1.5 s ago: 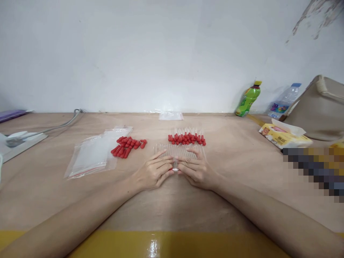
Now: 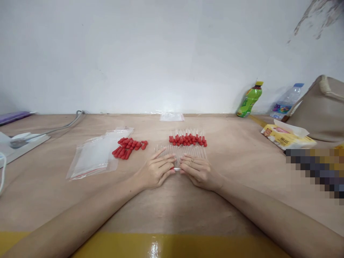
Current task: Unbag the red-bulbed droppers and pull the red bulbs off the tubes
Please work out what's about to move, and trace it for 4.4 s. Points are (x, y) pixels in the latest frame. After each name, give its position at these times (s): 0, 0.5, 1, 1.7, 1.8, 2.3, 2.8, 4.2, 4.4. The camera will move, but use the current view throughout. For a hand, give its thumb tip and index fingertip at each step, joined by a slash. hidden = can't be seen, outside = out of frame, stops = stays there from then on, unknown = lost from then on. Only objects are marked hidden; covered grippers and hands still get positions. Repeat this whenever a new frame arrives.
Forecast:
red rubber bulb: (172, 169) (143, 143) (118, 145) hidden hidden hidden hidden hidden hidden
clear dropper tube: (178, 169) (184, 156) (164, 150) hidden hidden hidden hidden hidden hidden
red rubber bulb: hidden hidden hidden hidden hidden (194, 139) (187, 132) (179, 171) (180, 172)
clear dropper tube: hidden hidden hidden hidden hidden (190, 133) (180, 128) (174, 171) (173, 171)
left hand: (174, 170)/(175, 169) (141, 145)/(143, 143) (122, 144)/(117, 140) (154, 173)/(154, 148) (156, 175)/(156, 149) (157, 168)/(157, 149) (154, 164)/(156, 148) (170, 173)/(173, 171) (169, 173)/(172, 171)
right hand: (183, 171)/(178, 170) (192, 159)/(188, 155) (167, 151)/(167, 153) (150, 162)/(158, 155) (150, 163)/(158, 154) (186, 143)/(187, 137) (187, 134)/(185, 132) (182, 171)/(177, 169) (184, 172)/(177, 170)

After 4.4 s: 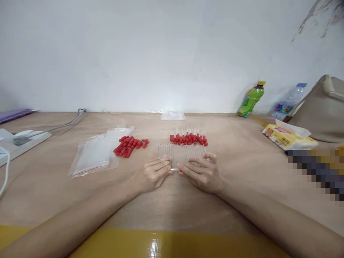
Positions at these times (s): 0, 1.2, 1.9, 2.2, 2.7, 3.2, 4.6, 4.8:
red rubber bulb: (181, 171) (211, 147) (213, 149) stops
clear dropper tube: (174, 170) (156, 151) (155, 156) hidden hidden hidden hidden hidden
red rubber bulb: hidden hidden hidden (203, 139) (208, 128) (182, 163) (182, 170) (179, 169)
clear dropper tube: hidden hidden hidden (200, 133) (199, 128) (173, 163) (175, 168) (175, 168)
left hand: (170, 171)/(173, 169) (151, 153)/(155, 152) (152, 152)/(156, 148) (154, 153)/(156, 149) (155, 153)/(157, 147) (168, 165)/(175, 157) (173, 169)/(176, 166) (173, 171)/(175, 169)
right hand: (185, 170)/(178, 169) (212, 148)/(213, 149) (211, 141)/(210, 142) (200, 140)/(200, 138) (210, 130)/(208, 129) (192, 163)/(186, 163) (179, 172)/(177, 166) (179, 171)/(176, 167)

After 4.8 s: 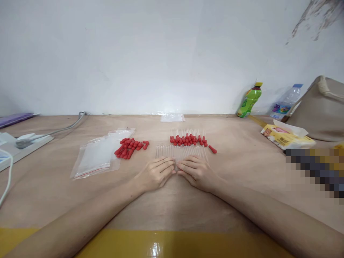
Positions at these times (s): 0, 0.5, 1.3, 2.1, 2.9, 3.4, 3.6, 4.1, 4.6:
red rubber bulb: (180, 170) (181, 172) (188, 167) (213, 144) hidden hidden hidden (215, 147) (215, 147)
clear dropper tube: (175, 169) (176, 171) (176, 168) (155, 151) hidden hidden hidden hidden hidden
red rubber bulb: hidden hidden hidden hidden (202, 138) (204, 132) (194, 152) (185, 164) (180, 168)
clear dropper tube: hidden hidden hidden hidden (197, 132) (197, 128) (182, 147) (175, 165) (173, 168)
left hand: (174, 172)/(175, 169) (172, 173)/(175, 171) (165, 169)/(170, 167) (154, 155)/(156, 149) (157, 157)/(160, 149) (156, 157)/(159, 149) (159, 158)/(164, 149) (172, 167)/(174, 163) (170, 169)/(173, 167)
right hand: (179, 172)/(176, 168) (182, 172)/(178, 169) (194, 167)/(188, 163) (213, 143)/(213, 145) (199, 141)/(200, 138) (207, 136)/(204, 134) (200, 155)/(195, 152) (185, 171)/(181, 161) (179, 168)/(177, 165)

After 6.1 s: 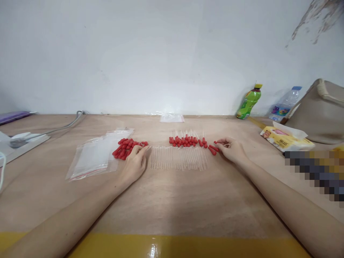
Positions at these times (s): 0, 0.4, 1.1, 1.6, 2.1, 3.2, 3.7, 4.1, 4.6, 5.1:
red rubber bulb: hidden (205, 145) (203, 144) (204, 142) (204, 133) (178, 169) (179, 170) (181, 170) (178, 170) (181, 172)
clear dropper tube: hidden hidden (201, 136) (199, 135) (199, 127) (173, 169) stops
left hand: (144, 154)/(150, 148) (152, 156)/(154, 150) (148, 153)/(153, 147) (150, 154)/(152, 147) (150, 154)/(153, 148) (171, 170)/(173, 167) (169, 171)/(172, 170) (171, 171)/(174, 166) (170, 171)/(174, 169) (169, 172)/(173, 171)
right hand: (216, 144)/(217, 143) (215, 144)/(213, 145) (201, 139)/(206, 145) (203, 138)/(204, 141) (204, 132)/(208, 132) (177, 170)/(176, 167) (180, 171)/(176, 168) (181, 171)/(180, 170) (178, 171)/(174, 168) (185, 171)/(178, 170)

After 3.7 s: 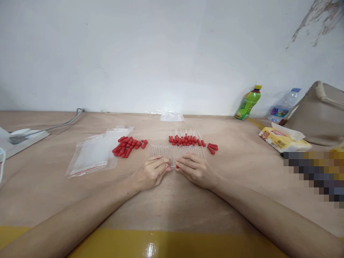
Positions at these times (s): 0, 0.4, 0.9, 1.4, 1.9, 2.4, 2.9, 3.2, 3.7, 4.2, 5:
red rubber bulb: (178, 168) (181, 168) (178, 168) (181, 169) (227, 134) (211, 142) stops
clear dropper tube: (173, 168) (174, 168) (173, 167) (174, 168) (148, 142) (150, 151) (150, 155) hidden hidden hidden hidden
red rubber bulb: hidden hidden hidden (203, 143) (203, 143) (203, 143) (203, 143) (203, 143) (202, 138) (182, 167) (180, 170)
clear dropper tube: hidden hidden hidden hidden hidden hidden (199, 135) (199, 135) (200, 130) (176, 167) (175, 169)
left hand: (169, 169)/(172, 168) (170, 169)/(174, 165) (169, 169)/(174, 167) (168, 170)/(172, 169) (141, 150)/(147, 144) (149, 154)/(152, 148) (149, 150)/(149, 146) (149, 149)/(149, 144) (149, 150)/(149, 144) (169, 168)/(176, 162) (171, 170)/(176, 167)
right hand: (179, 169)/(175, 167) (180, 169)/(180, 169) (178, 170)/(173, 166) (184, 169)/(177, 168) (221, 136)/(223, 133) (212, 140)/(211, 141) (212, 135)/(211, 139) (202, 137)/(205, 138) (200, 133)/(203, 138) (183, 167)/(183, 168) (180, 169)/(180, 167)

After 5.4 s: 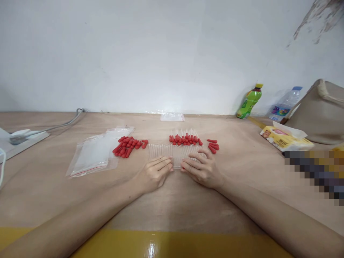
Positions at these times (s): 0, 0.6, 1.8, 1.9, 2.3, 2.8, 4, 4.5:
red rubber bulb: (183, 168) (220, 136) (218, 140) hidden hidden hidden hidden hidden
clear dropper tube: (176, 168) (149, 140) (150, 154) hidden hidden hidden hidden hidden
red-bulbed dropper: hidden (200, 141) (200, 141) (200, 141) (200, 140) (195, 133) (173, 166) (173, 166)
left hand: (171, 170)/(175, 167) (141, 148)/(147, 141) (151, 150)/(152, 148) (150, 149)/(152, 147) (150, 149)/(152, 147) (151, 152)/(154, 147) (171, 165)/(173, 163) (169, 165)/(172, 167)
right hand: (184, 169)/(181, 166) (218, 137)/(215, 131) (218, 138)/(216, 137) (216, 138)/(215, 138) (199, 140)/(204, 143) (198, 138)/(200, 142) (175, 166)/(172, 163) (177, 167)/(173, 164)

